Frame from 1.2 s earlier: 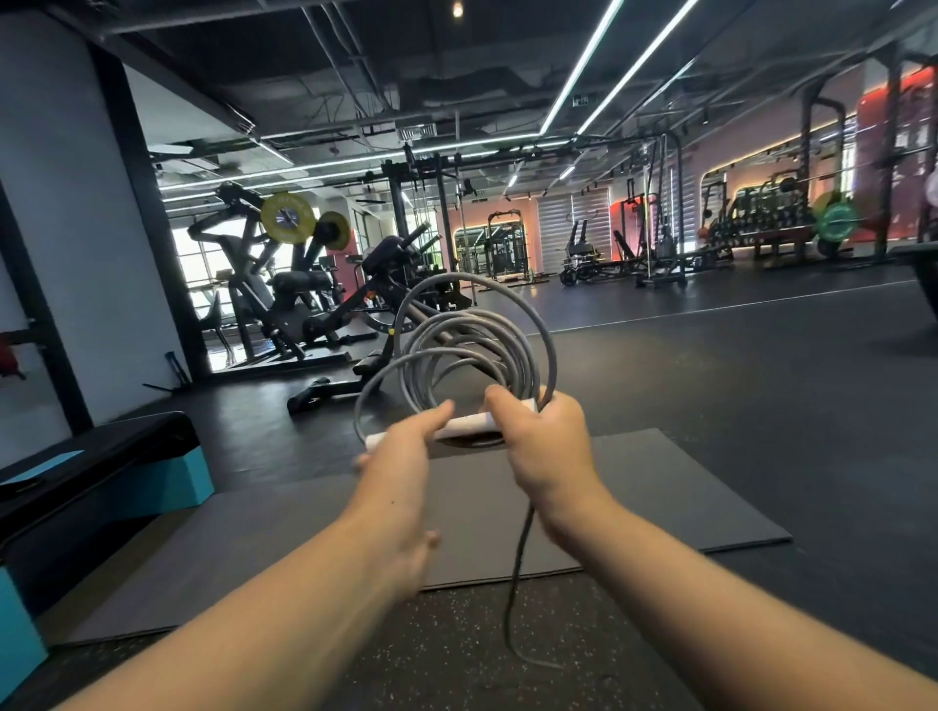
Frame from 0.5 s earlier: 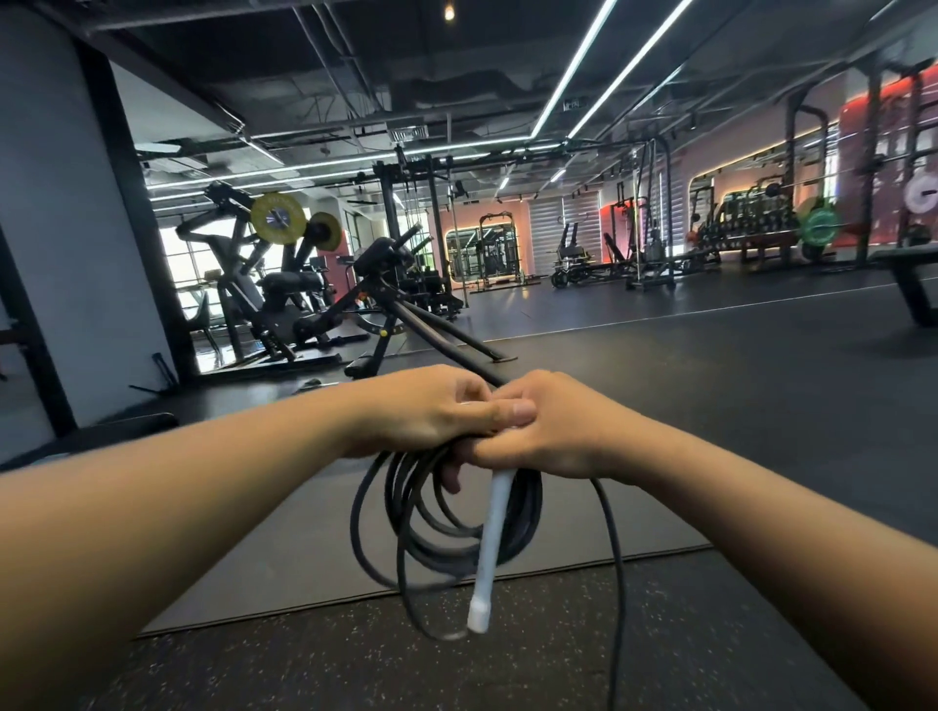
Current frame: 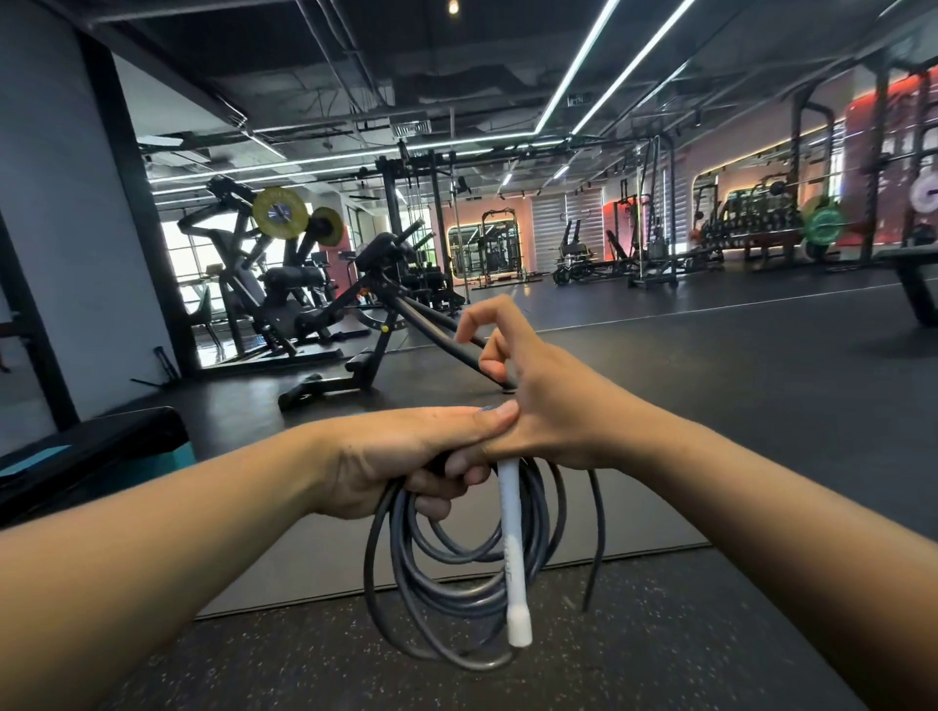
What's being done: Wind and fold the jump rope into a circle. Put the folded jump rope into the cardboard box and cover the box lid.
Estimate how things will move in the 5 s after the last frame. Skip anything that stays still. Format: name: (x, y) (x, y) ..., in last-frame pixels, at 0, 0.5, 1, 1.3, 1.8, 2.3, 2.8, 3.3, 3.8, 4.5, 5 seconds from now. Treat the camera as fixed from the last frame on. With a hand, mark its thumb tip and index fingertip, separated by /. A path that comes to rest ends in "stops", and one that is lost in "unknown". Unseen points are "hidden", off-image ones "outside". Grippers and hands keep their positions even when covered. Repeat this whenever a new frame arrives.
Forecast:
gray jump rope with white handle: (466, 545) (432, 496) (436, 410) (451, 410) (455, 437) (454, 486) (412, 480) (459, 436) (384, 460) hidden hidden
left hand: (518, 407)/(471, 462) (487, 390)/(499, 420) (405, 299)/(443, 334) (390, 300)/(432, 325) (408, 339)/(375, 315) (481, 496)/(478, 451) (458, 443)/(409, 462) (439, 372)/(427, 414) (348, 412)/(361, 440) unknown
right hand: (454, 464)/(465, 346) (458, 424)/(476, 356) (536, 346)/(506, 400) (454, 420)/(466, 390) (493, 416)/(506, 430) (468, 453)/(478, 441) (517, 408)/(504, 423) (475, 396)/(462, 409) (401, 417)/(385, 430) unknown

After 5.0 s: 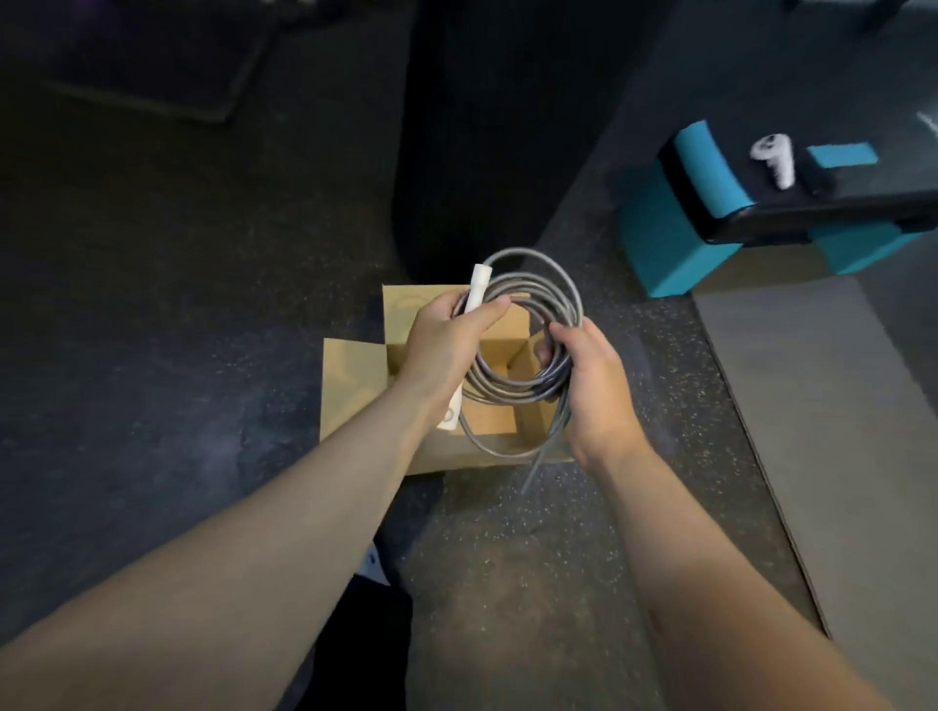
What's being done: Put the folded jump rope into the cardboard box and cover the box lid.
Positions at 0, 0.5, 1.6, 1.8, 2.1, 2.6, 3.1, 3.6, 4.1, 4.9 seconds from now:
gray jump rope with white handle: (516, 340) (462, 371) (461, 374) (461, 374) (461, 374) (461, 374) (461, 374) (461, 374) hidden hidden
left hand: (508, 296)/(504, 307) (451, 353)/(446, 360) (441, 342)/(411, 332) (407, 344)/(360, 327) (371, 377)/(317, 377) (448, 404)/(441, 369) (461, 405)/(444, 362) (479, 469)/(492, 396) (463, 379)/(460, 331) (452, 395)/(453, 380)
right hand: (554, 327)/(544, 339) (477, 361)/(472, 368) (478, 353)/(487, 337) (497, 347)/(517, 328) (527, 361)/(561, 323) (492, 399)/(484, 368) (492, 402)/(483, 368) (456, 318)/(456, 277) (473, 362)/(470, 350) (490, 402)/(477, 388)

